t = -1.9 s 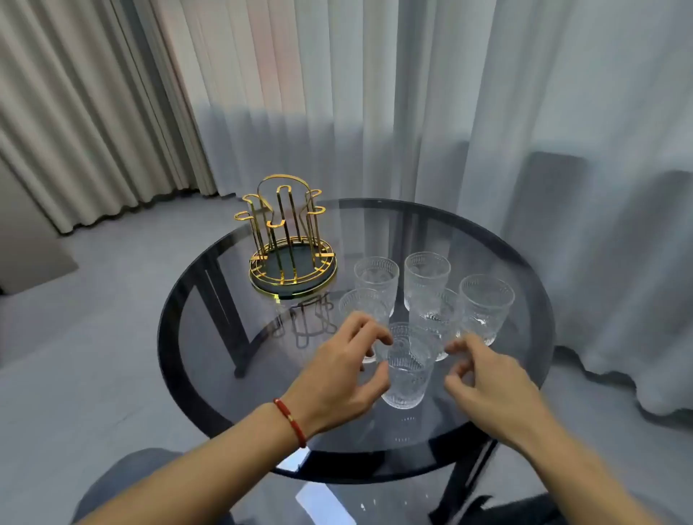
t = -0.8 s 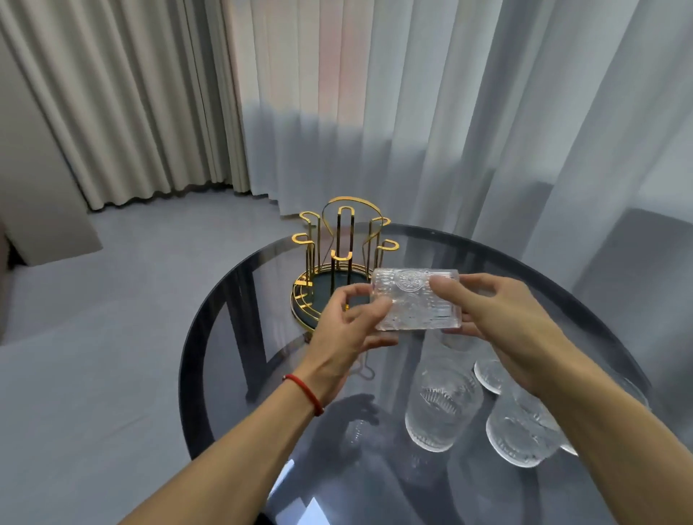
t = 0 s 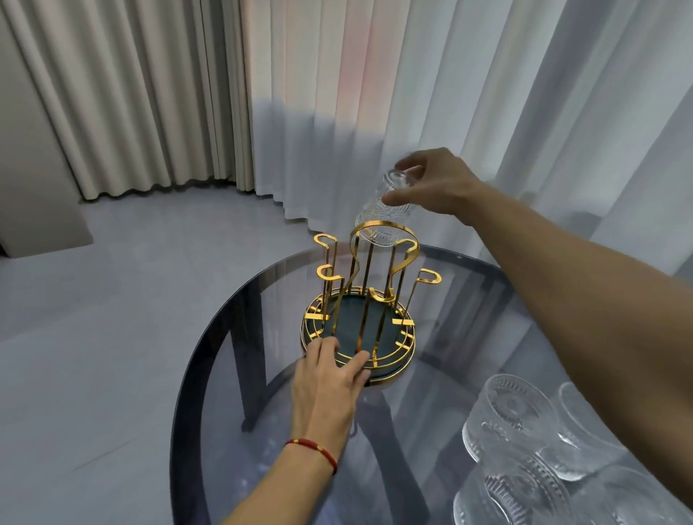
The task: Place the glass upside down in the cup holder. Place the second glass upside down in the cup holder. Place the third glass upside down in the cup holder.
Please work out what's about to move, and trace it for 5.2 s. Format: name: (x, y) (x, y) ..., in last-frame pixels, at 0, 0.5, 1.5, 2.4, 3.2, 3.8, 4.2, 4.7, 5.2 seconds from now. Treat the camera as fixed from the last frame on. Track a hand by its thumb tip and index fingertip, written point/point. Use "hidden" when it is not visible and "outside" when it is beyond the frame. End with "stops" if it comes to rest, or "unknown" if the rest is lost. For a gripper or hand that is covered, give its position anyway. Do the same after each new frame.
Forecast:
clear ribbed glass: (384, 209) (359, 248) stops
clear ribbed glass: (511, 490) (511, 490) (511, 490) (491, 475) (495, 226) (410, 233) (395, 256) (396, 265) (396, 265)
left hand: (366, 372)/(365, 357) (362, 381)/(366, 359) (362, 385)/(382, 369) (523, 514)/(509, 425) (385, 402)/(370, 348) (379, 401)/(370, 347) (380, 401)/(370, 349) (382, 404)/(370, 351) (441, 434)/(426, 365)
right hand: (380, 201)/(397, 170) (359, 245)/(345, 216) (494, 381)/(490, 379) outside/(507, 433) (516, 204)/(530, 189) (417, 221)/(419, 200) (405, 261)/(385, 230) (457, 261)/(448, 243) (496, 439)/(515, 372)

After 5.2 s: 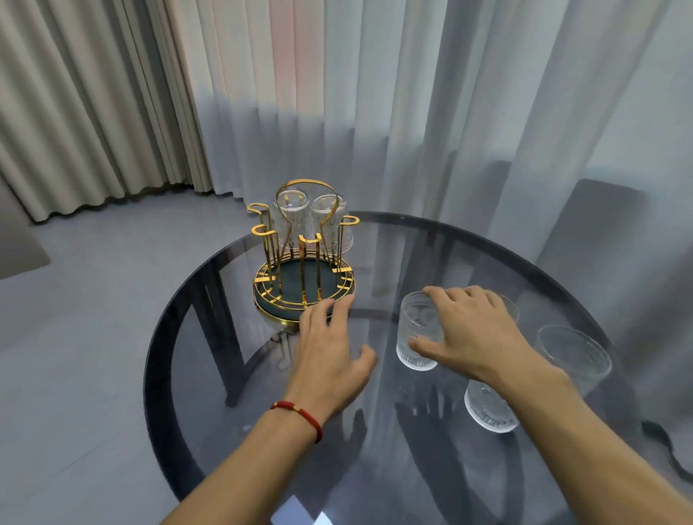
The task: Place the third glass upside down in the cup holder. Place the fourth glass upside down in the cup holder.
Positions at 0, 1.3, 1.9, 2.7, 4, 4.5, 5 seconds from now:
clear ribbed glass: (420, 330) (349, 303) (236, 167) (258, 229) stops
clear ribbed glass: (497, 401) (497, 401) (497, 401) (497, 401) (497, 401) (417, 359) (381, 341)
left hand: (367, 341)/(351, 291) (307, 291)/(313, 276) (317, 335)/(313, 299) (312, 329)/(314, 301) (430, 365)/(429, 336) (436, 364)/(414, 308) (332, 303)/(352, 306)
right hand: (408, 336)/(425, 287) (362, 303)/(374, 268) (217, 141)/(238, 116) (239, 222)/(253, 190) (486, 396)/(503, 340) (400, 397)/(418, 309) (393, 353)/(407, 314)

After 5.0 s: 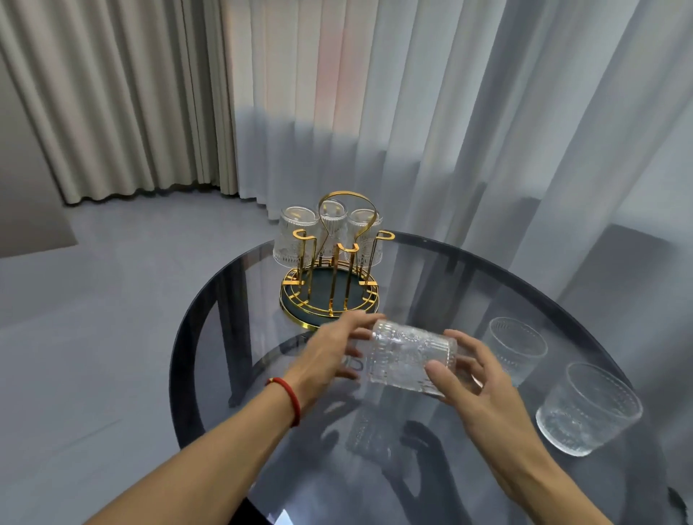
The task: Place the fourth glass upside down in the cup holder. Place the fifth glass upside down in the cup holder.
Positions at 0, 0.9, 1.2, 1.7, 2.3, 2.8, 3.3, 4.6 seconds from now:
clear ribbed glass: (410, 357) (312, 220) (307, 251) (305, 261) stops
clear ribbed glass: (586, 409) (586, 409) (586, 409) (586, 409) (586, 409) (591, 414) (472, 389) (381, 236)
left hand: (369, 312)/(385, 319) (343, 350)/(337, 319) (343, 351)/(337, 323) (342, 354)/(340, 321) (453, 386)/(446, 337) (472, 412)/(472, 367) (506, 415)/(473, 349) (357, 363)/(355, 316)
right hand: (428, 369)/(441, 333) (296, 209)/(309, 172) (288, 240)/(311, 215) (296, 242)/(318, 222) (528, 393)/(537, 360) (568, 397)/(635, 383) (441, 427)/(481, 333) (367, 224)/(396, 193)

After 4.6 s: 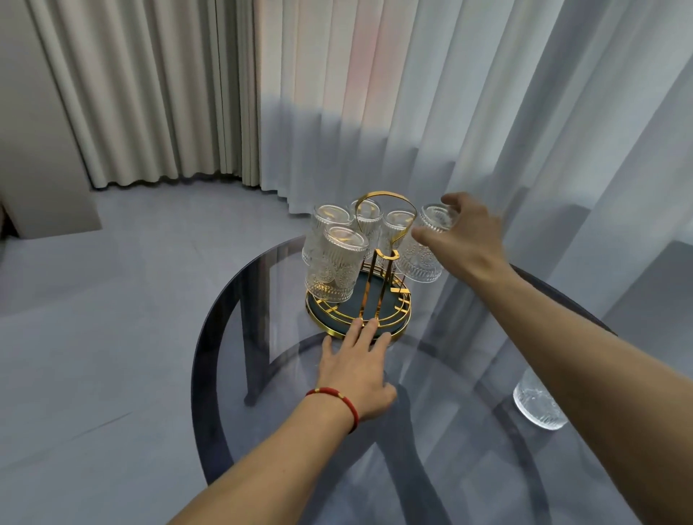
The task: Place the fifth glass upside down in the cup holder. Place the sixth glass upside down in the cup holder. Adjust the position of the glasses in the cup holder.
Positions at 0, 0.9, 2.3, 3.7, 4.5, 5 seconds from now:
clear ribbed glass: (426, 242) (437, 275) (437, 275) (437, 275) (437, 275) (425, 285)
clear ribbed glass: (540, 399) (540, 399) (441, 339) (378, 281) (373, 293) (373, 293)
left hand: (390, 378)/(388, 326) (390, 370)/(392, 332) (420, 318)/(426, 318) (393, 373)/(385, 336) (398, 394)/(386, 361) (392, 383)/(382, 333)
right hand: (411, 229)/(444, 195) (464, 320)/(478, 292) (466, 347)/(473, 311) (365, 257)/(384, 241) (467, 334)/(473, 292) (415, 296)/(411, 250)

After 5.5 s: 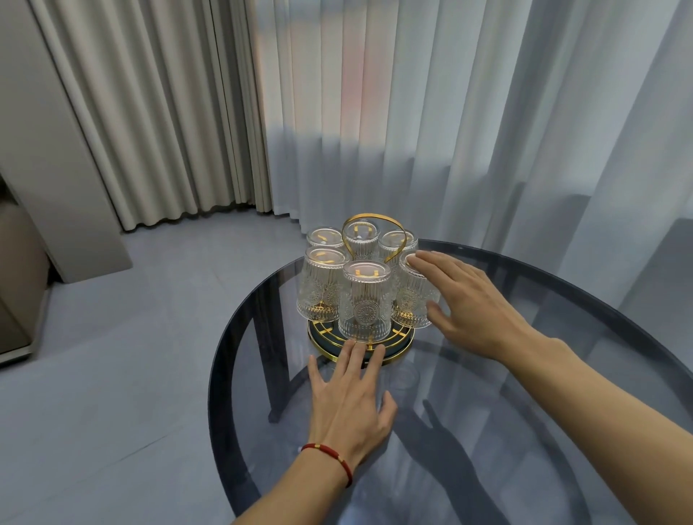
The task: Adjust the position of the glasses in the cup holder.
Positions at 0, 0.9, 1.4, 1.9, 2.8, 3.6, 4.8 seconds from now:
clear ribbed glass: (361, 241) (361, 241) (361, 241) (361, 241) (361, 241) (353, 239) (343, 235)
clear ribbed glass: (397, 245) (397, 245) (397, 245) (400, 243) (377, 242) stops
right hand: (427, 302)/(410, 255) (448, 252)/(437, 226) (412, 216)/(398, 218) (416, 217)/(396, 237) (409, 186)/(391, 206) (344, 176)/(354, 220) (353, 181)/(357, 216)

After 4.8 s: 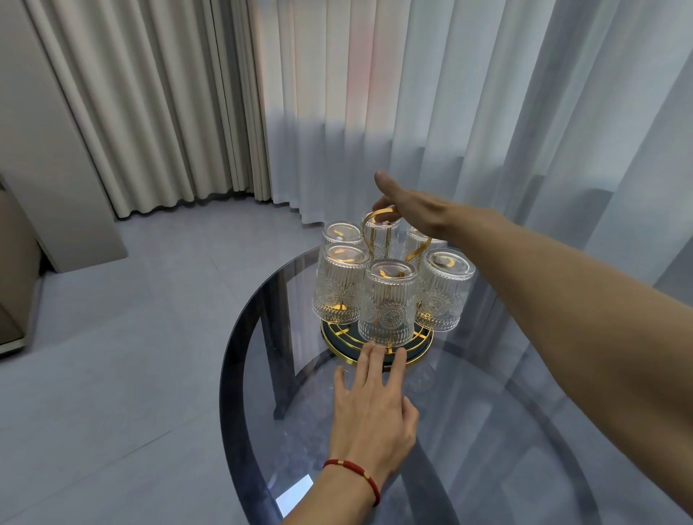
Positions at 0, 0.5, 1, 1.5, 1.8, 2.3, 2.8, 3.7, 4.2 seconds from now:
right hand: (377, 172)/(375, 210) (380, 174)/(375, 204) (331, 179)/(342, 234) (320, 191)/(333, 233) (312, 201)/(326, 229) (320, 190)/(329, 219) (333, 267)/(359, 247) (320, 279)/(347, 237) (366, 296)/(374, 253)

